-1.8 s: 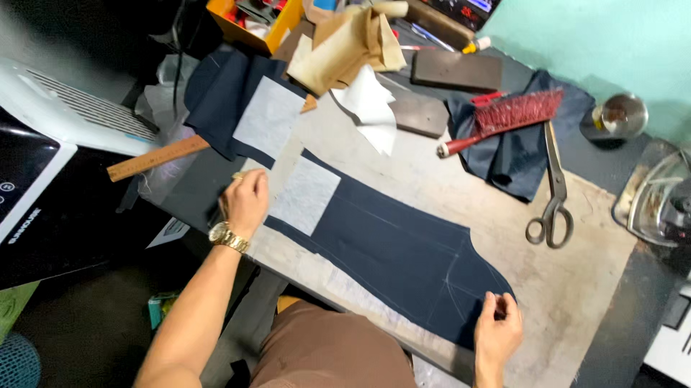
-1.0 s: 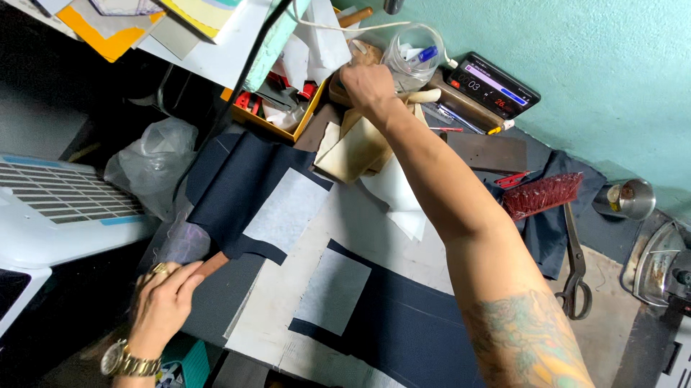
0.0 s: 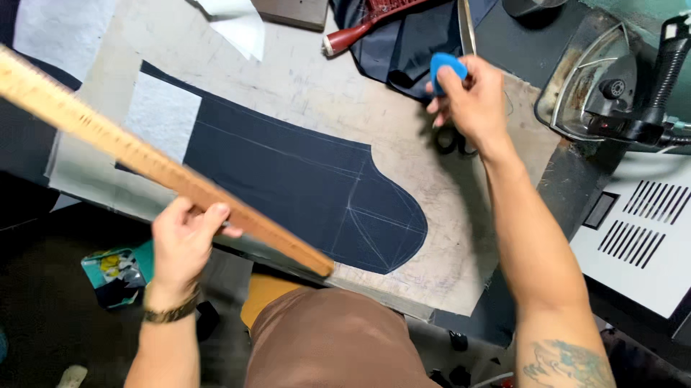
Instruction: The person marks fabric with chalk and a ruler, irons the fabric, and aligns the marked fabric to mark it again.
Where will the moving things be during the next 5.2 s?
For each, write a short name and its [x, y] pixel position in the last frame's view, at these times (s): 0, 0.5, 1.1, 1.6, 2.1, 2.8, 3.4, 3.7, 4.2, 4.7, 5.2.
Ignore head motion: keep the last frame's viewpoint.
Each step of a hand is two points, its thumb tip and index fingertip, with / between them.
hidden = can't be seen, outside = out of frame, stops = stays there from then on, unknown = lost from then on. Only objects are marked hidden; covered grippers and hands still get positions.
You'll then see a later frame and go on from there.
wooden ruler: [146, 158] [280, 127] [277, 122] [273, 122] [267, 121] [280, 127] stops
blue tailor's chalk: [447, 70] [416, 113] [386, 119] [338, 122] [320, 127] [384, 121] [344, 125] [324, 129] [392, 128] [358, 127] [345, 135]
left hand: [224, 206]/[217, 205] [295, 135]/[284, 140] [294, 132]/[284, 138] [293, 132]/[283, 138] [293, 130]/[284, 137] [300, 135]/[291, 142] stops
right hand: [437, 64]/[440, 72] [415, 117]/[410, 119] [388, 122]/[385, 118] [341, 124]/[337, 119] [327, 132]/[323, 127] [388, 125]/[388, 121] [348, 128]/[345, 122] [330, 133]/[326, 127] [397, 133]/[395, 129] [365, 131]/[360, 126] [353, 139]/[349, 133]

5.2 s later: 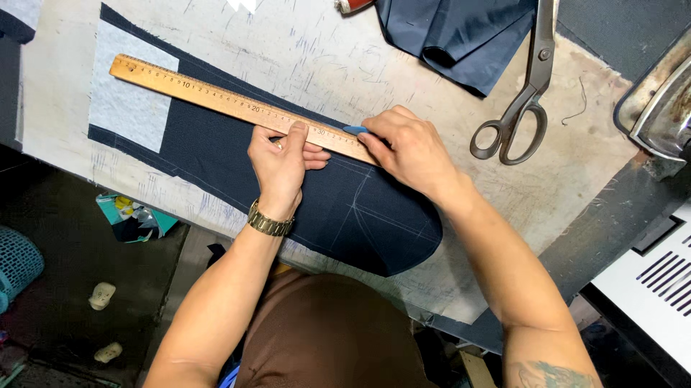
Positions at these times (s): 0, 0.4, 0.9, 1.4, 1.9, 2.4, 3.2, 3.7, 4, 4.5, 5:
wooden ruler: [272, 117] [271, 127] [320, 205] [329, 208] [332, 211] [331, 212] [331, 212] [324, 210] [321, 224] [305, 257] [304, 259]
blue tailor's chalk: [355, 130] [480, 173] [491, 235] [500, 240] [492, 241] [485, 239] [444, 241] [403, 231] [490, 264] [422, 257] [362, 268]
left hand: [301, 123]/[291, 130] [301, 136]/[293, 138] [346, 215]/[335, 212] [353, 215]/[340, 214] [353, 218]/[340, 217] [352, 218]/[339, 218] [352, 218]/[340, 218] [350, 217]/[340, 218] [345, 234]/[335, 230] [329, 267]/[322, 261] [328, 266]/[321, 262]
right hand: [364, 137]/[361, 128] [484, 181]/[483, 176] [487, 242]/[491, 230] [499, 246]/[497, 237] [492, 246]/[492, 237] [485, 244]/[485, 236] [446, 245]/[444, 237] [411, 241]/[410, 234] [492, 269]/[492, 265] [425, 264]/[425, 255] [367, 273]/[364, 267]

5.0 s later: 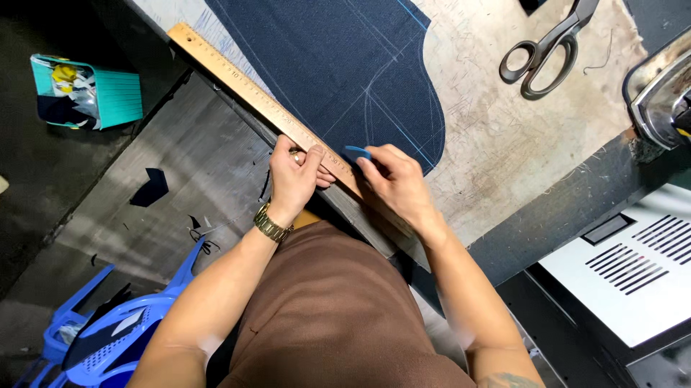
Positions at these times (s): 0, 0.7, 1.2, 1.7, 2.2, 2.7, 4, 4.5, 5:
wooden ruler: [294, 131] [295, 132] [301, 138] [302, 138] [303, 138] [297, 138] outside stops
blue tailor's chalk: [357, 153] [401, 181] [407, 180] [388, 174] [357, 167] [461, 226] [473, 244] stops
navy chalk-marked sleeve piece with white patch: [308, 48] [308, 48] [308, 48] [308, 48] [308, 48] [308, 48] [308, 48] [302, 51] outside
shiny dark blue lining fabric: [532, 5] [532, 5] [532, 5] [532, 5] [532, 5] [532, 5] [532, 5] [532, 5] outside
left hand: [319, 147]/[310, 145] [320, 151]/[312, 150] [331, 159]/[322, 158] [330, 159]/[322, 157] [330, 158]/[322, 157] [319, 159]/[310, 155] outside outside unknown
right hand: [361, 161]/[359, 154] [402, 188]/[401, 185] [411, 187]/[411, 179] [392, 179]/[389, 173] [362, 175]/[363, 167] [462, 233]/[461, 226] outside outside outside

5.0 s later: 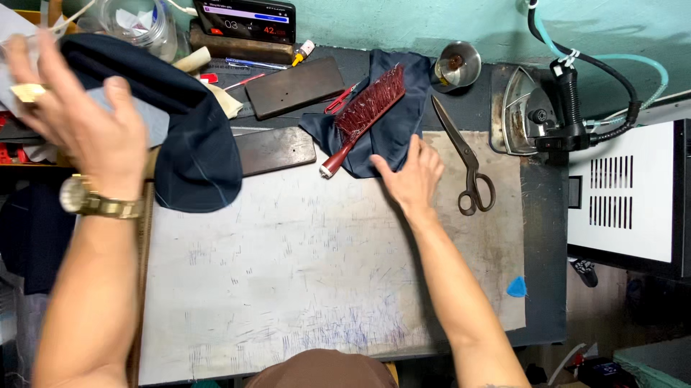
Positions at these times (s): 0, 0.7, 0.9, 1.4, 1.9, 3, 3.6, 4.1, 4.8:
navy chalk-marked sleeve piece with white patch: [178, 108] [196, 179] stops
shiny dark blue lining fabric: [383, 131] [512, 211] [456, 242] [387, 304] [373, 290] [346, 283] [345, 296] [334, 318] [296, 321]
steam iron: [548, 111] [548, 111] [548, 111] [548, 111] [548, 111] [548, 111] [537, 111] [561, 185] [256, 313]
left hand: [132, 93]/[82, 50] [419, 160]/[412, 161] [360, 244]/[354, 244] [320, 250]/[318, 240] [239, 264]/[213, 263] [211, 309]/[207, 318] [201, 326]/[189, 321] [209, 255]/[209, 240] [107, 352]/[109, 346]
right hand: [388, 154]/[414, 140] [610, 278]/[608, 279] [539, 329]/[539, 326] [479, 210]/[484, 202] [459, 233]/[465, 219] [487, 285]/[500, 271] [553, 102]/[557, 101] [590, 160]/[589, 177] [232, 319]/[262, 306]

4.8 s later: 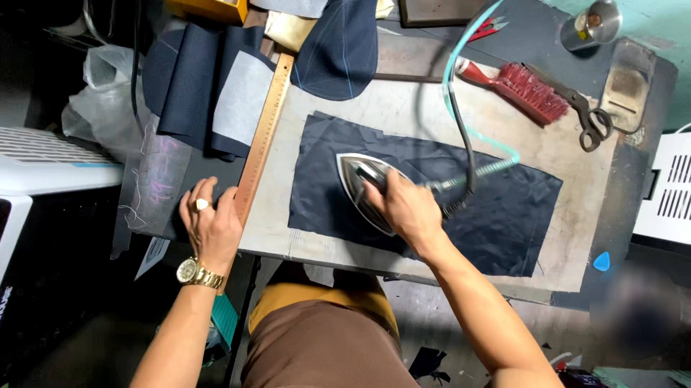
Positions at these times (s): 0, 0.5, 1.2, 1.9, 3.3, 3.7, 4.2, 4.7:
steam iron: [380, 192] [325, 187] [328, 142] [363, 160] [498, 173] [459, 193] [464, 257] [544, 185]
left hand: [230, 196]/[234, 191] [216, 200]/[222, 196] [211, 201]/[220, 197] [215, 200]/[223, 198] [295, 219]/[278, 205] [302, 231]/[278, 213] [313, 226]/[285, 211] [311, 222]/[288, 211]
right hand: [367, 187]/[390, 185] [302, 183]/[332, 184] [313, 121]/[343, 129] [359, 145]/[384, 156] [501, 155]/[522, 165] [458, 202]/[480, 189] [452, 279]/[472, 262] [552, 167]/[563, 177]

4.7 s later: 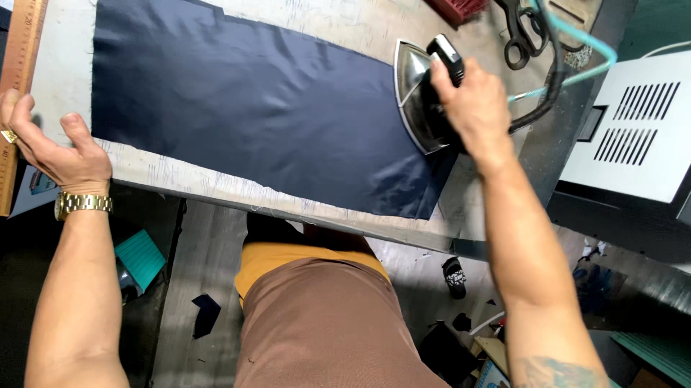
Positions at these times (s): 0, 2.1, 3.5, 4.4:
steam iron: [430, 97] [473, 132] [333, 106] [284, 140]
right hand: [430, 65]/[454, 86] [482, 112]/[495, 132] [330, 99]/[350, 89] [277, 140]/[305, 132]

